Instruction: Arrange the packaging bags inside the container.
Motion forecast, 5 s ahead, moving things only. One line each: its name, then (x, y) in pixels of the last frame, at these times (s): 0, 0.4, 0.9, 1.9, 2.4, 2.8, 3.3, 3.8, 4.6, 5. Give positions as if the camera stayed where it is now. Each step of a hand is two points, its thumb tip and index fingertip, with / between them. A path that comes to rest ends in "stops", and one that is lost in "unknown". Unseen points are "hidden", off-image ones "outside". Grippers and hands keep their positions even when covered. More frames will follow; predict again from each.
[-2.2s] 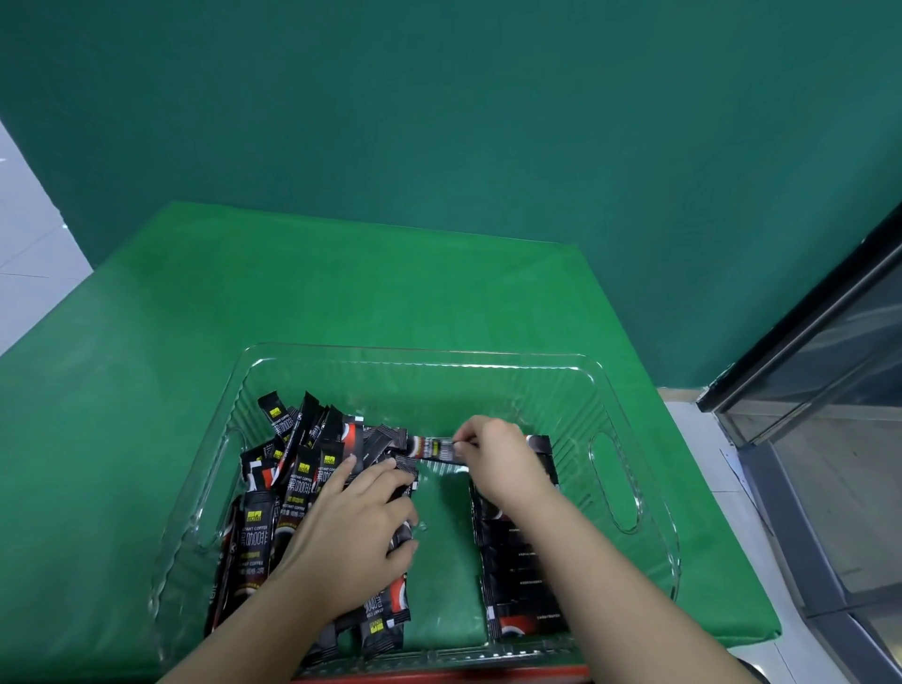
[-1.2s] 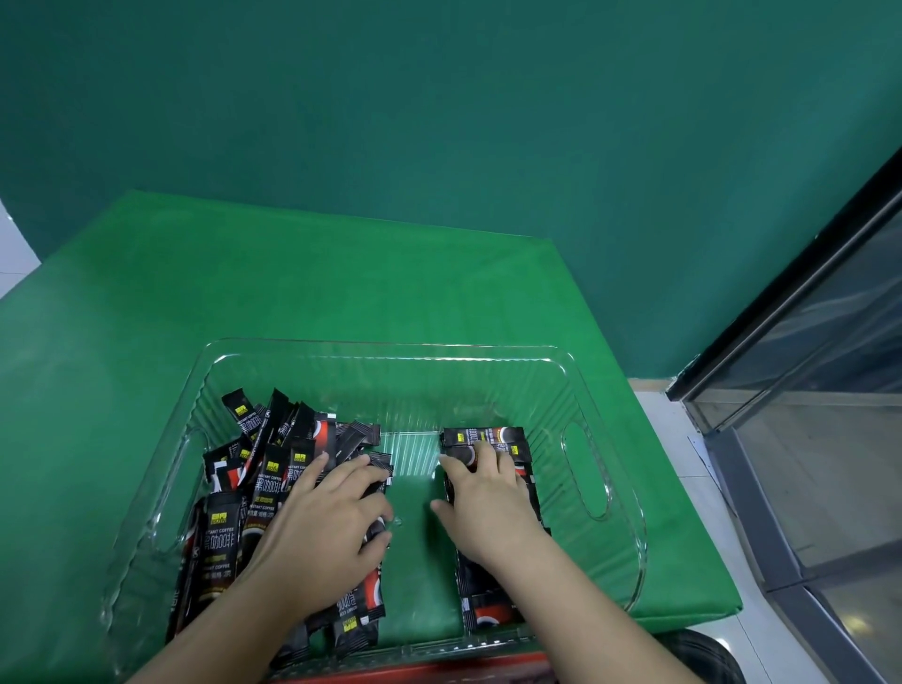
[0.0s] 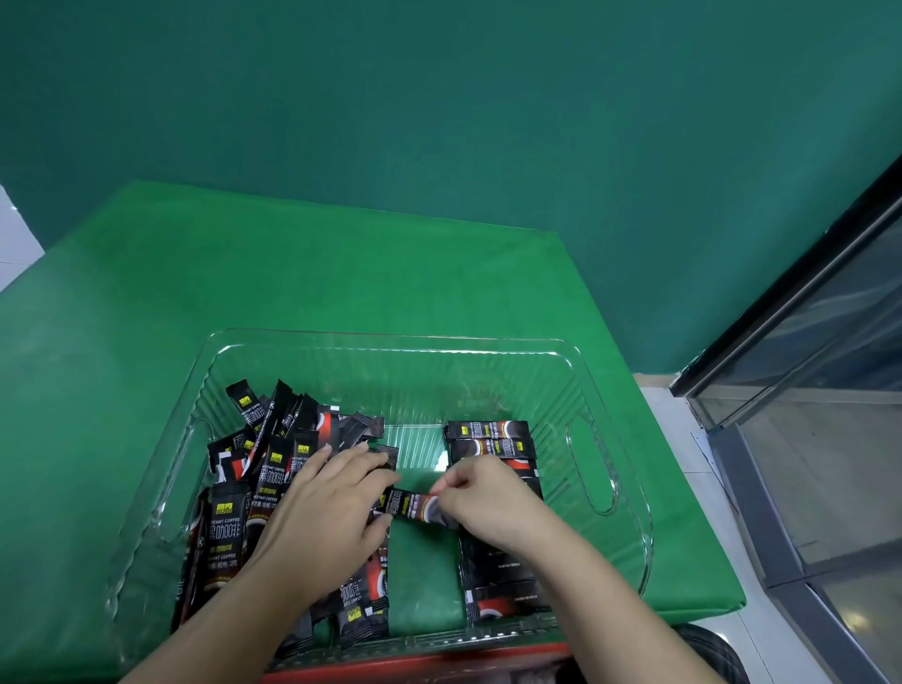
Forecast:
black coffee sachet: (420, 508) (409, 524) (486, 465) (491, 466) stops
black coffee sachet: hidden hidden (389, 498) (389, 498) (389, 498) (388, 497) (387, 497) (385, 497) (435, 527) (412, 519)
left hand: (386, 540)/(394, 491) (386, 540)/(386, 510) (385, 539)/(388, 498) (384, 539)/(387, 498) (384, 538)/(387, 499) (393, 517)/(387, 442) (380, 524)/(386, 452) (391, 511)/(393, 443) (396, 503)/(394, 438) (392, 510)/(392, 445)
right hand: (441, 493)/(429, 506) (417, 501)/(409, 505) (527, 461)/(504, 437) (436, 504)/(459, 460) (429, 512)/(444, 456) (393, 504)/(411, 483) (407, 507)/(415, 507) (405, 507)/(415, 511) (448, 502)/(463, 509) (426, 513)/(434, 489)

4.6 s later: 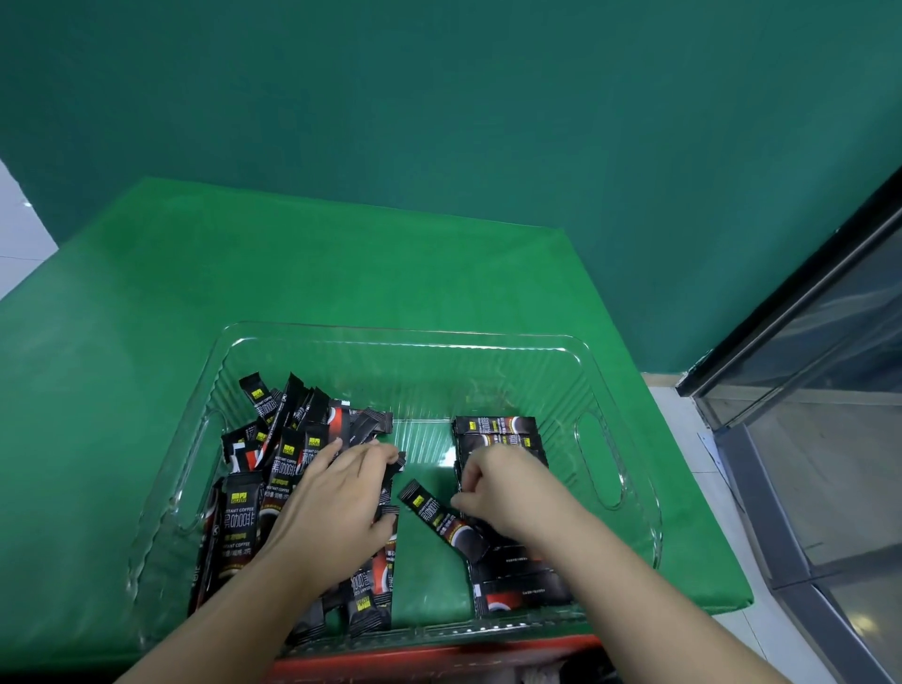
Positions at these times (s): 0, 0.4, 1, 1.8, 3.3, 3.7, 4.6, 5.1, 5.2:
black coffee sachet: (443, 520) (420, 513) (495, 484) (507, 482) stops
black coffee sachet: hidden hidden hidden hidden (392, 528) (392, 523) (497, 497) (493, 511) (490, 512)
left hand: (405, 496)/(403, 432) (401, 503)/(401, 439) (406, 495)/(402, 434) (404, 501)/(403, 443) (378, 495)/(393, 438) (379, 498)/(396, 441) (383, 490)/(396, 435) stops
right hand: (456, 495)/(471, 503) (434, 506)/(442, 483) (501, 469)/(491, 471) (463, 509)/(458, 465) (394, 546)/(402, 512) (394, 540)/(399, 515) (502, 479)/(495, 480) (486, 519)/(485, 495) (501, 512)/(492, 494)

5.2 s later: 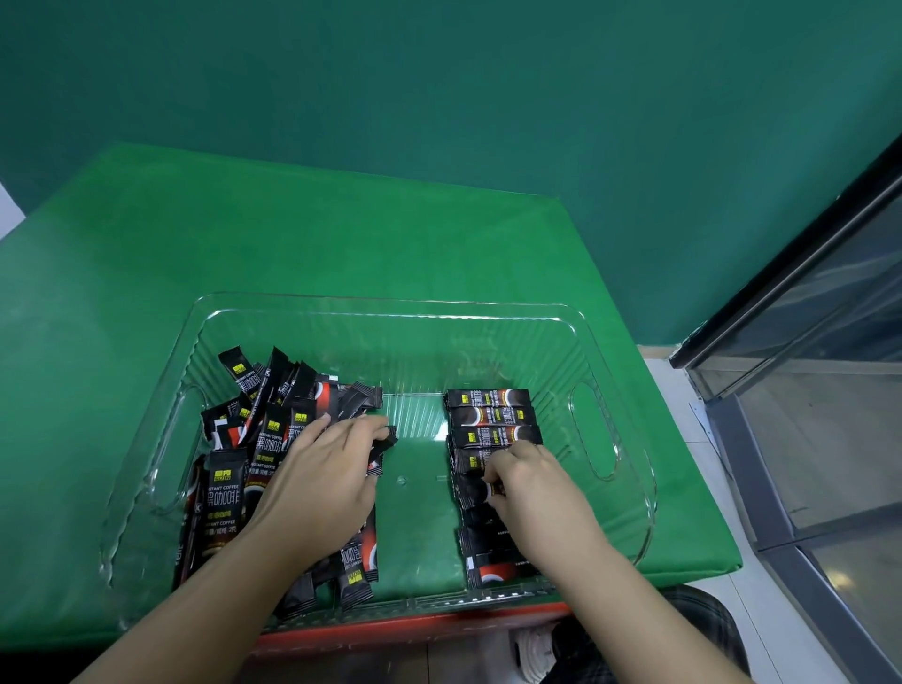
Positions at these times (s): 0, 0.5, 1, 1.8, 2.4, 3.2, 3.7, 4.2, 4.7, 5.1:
black coffee sachet: (482, 485) (505, 480) hidden hidden hidden hidden (506, 513) stops
black coffee sachet: hidden hidden hidden (405, 442) (440, 485) (410, 492) (496, 524) (504, 528) (522, 537) (522, 537)
black coffee sachet: hidden hidden hidden hidden (379, 544) (379, 544) (379, 544) (379, 544) (378, 541) (388, 517)
left hand: (373, 467)/(386, 412) (373, 466)/(386, 412) (376, 465)/(386, 409) (381, 460)/(386, 408) (413, 488)/(412, 426) (412, 483)/(408, 437) (413, 477)/(404, 419) (411, 475)/(403, 418) (380, 465)/(402, 415) (376, 464)/(400, 416)
right hand: (493, 485)/(484, 467) (441, 511)/(430, 480) (433, 490)/(419, 454) (426, 423)/(424, 420) (478, 441)/(474, 446) (423, 473)/(417, 451) (479, 511)/(483, 476) (496, 516)/(479, 481) (373, 552)/(412, 507) (407, 519)/(410, 484)

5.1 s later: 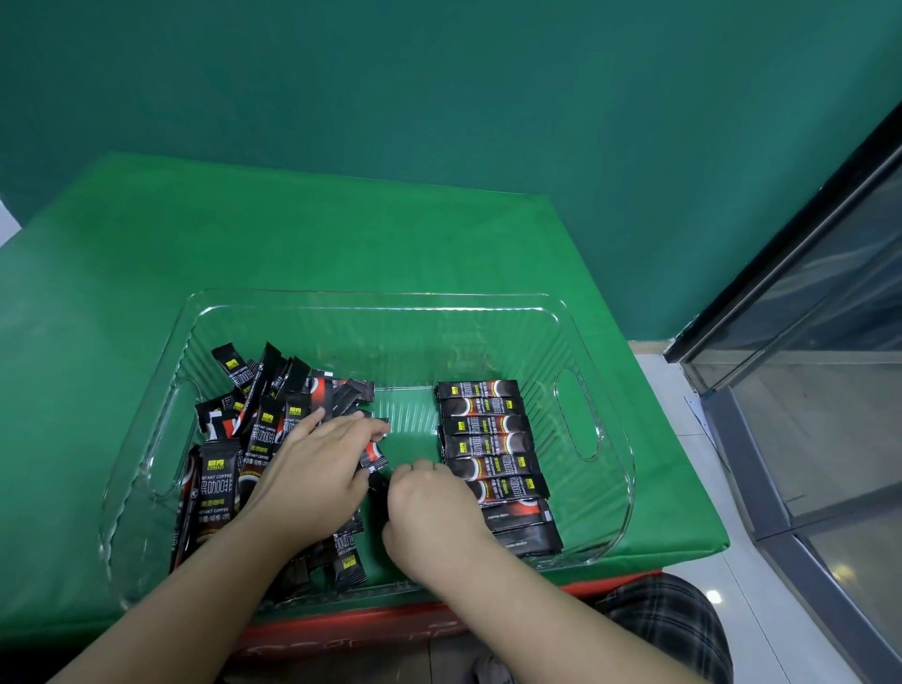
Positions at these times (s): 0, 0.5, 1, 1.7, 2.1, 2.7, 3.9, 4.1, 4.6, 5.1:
black coffee sachet: (381, 501) (392, 493) (490, 519) (482, 510) stops
black coffee sachet: (345, 551) (345, 551) (345, 551) (345, 551) (354, 524) (484, 549) (472, 550) (489, 532) stops
left hand: (369, 453)/(392, 407) (355, 443)/(387, 405) (354, 442)/(387, 403) (345, 447)/(384, 405) (348, 445)/(383, 407) (346, 446)/(385, 405) (347, 445)/(385, 407) (346, 446)/(385, 406) (348, 444)/(386, 406) (351, 449)/(366, 377)
right hand: (400, 505)/(403, 472) (417, 509)/(429, 519) (506, 490)/(497, 489) (380, 545)/(398, 536) (360, 545)/(382, 556) (532, 507)/(535, 529) (480, 504)/(431, 509) (476, 498)/(425, 478) (466, 479)/(422, 452) (372, 452)/(389, 442)

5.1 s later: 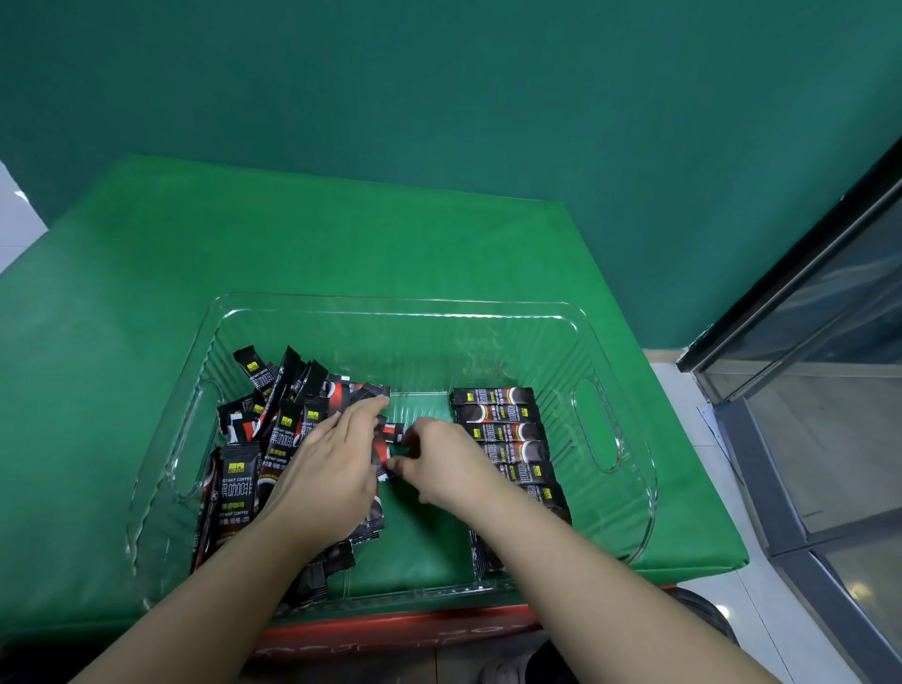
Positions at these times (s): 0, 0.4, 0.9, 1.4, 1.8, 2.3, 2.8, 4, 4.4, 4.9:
black coffee sachet: (383, 457) (388, 439) (473, 391) (451, 402) (478, 385) (486, 394) stops
black coffee sachet: hidden hidden (390, 431) (390, 431) (390, 431) (390, 431) (390, 431) (412, 416) (487, 400) (492, 406)
right hand: (388, 457)/(404, 447) (386, 454)/(388, 457) (499, 396)/(489, 397) (477, 404)/(472, 403) (509, 389)/(501, 394) (504, 410)/(494, 410) (445, 430)/(449, 388) (437, 417)/(440, 418) (517, 401)/(507, 399) (456, 445)/(436, 401)

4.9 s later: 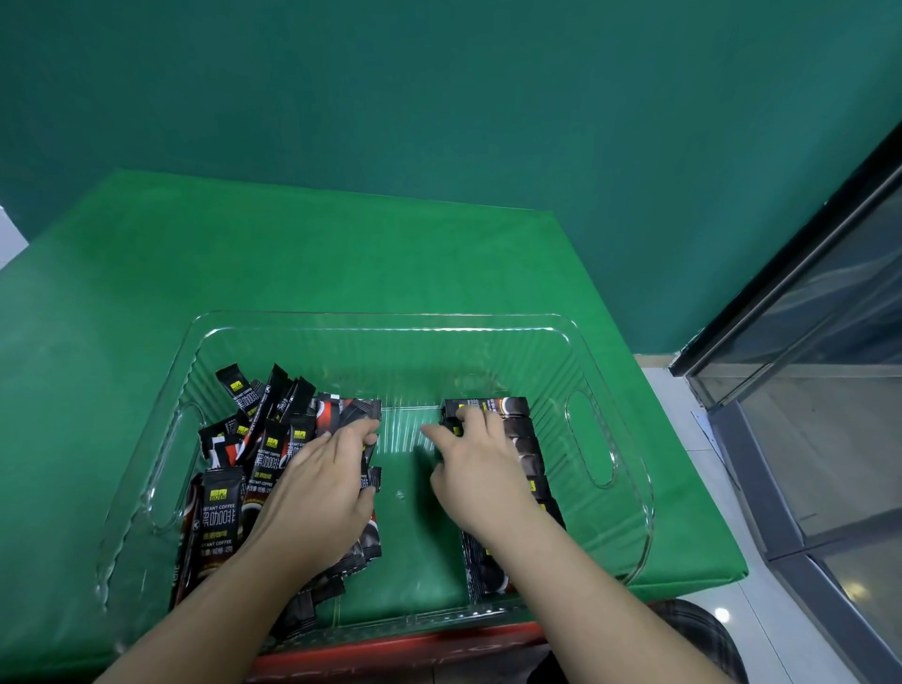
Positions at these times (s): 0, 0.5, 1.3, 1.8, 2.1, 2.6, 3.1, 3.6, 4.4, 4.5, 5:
black coffee sachet: hidden hidden (370, 522) (370, 522) (362, 513) (383, 500) (485, 445) (473, 448) (492, 448) stops
black coffee sachet: hidden hidden hidden hidden hidden (361, 534) (361, 534) (361, 534) (367, 510) (375, 502) (379, 487)
left hand: (372, 476)/(372, 409) (374, 474)/(374, 407) (373, 471)/(375, 406) (376, 477)/(363, 411) (344, 475)/(354, 404) (337, 475)/(359, 403) (343, 473)/(361, 402) (341, 471)/(361, 404) (333, 471)/(365, 400) (335, 465)/(382, 401) (381, 477)/(385, 476)
right hand: (448, 462)/(427, 417) (432, 463)/(441, 427) (448, 455)/(453, 415) (404, 451)/(401, 423) (361, 514)/(368, 492) (390, 496)/(386, 503) (522, 430)/(502, 422) (497, 447)/(473, 419) (371, 522)/(371, 496) (383, 513)/(377, 510) (391, 490)/(400, 488)

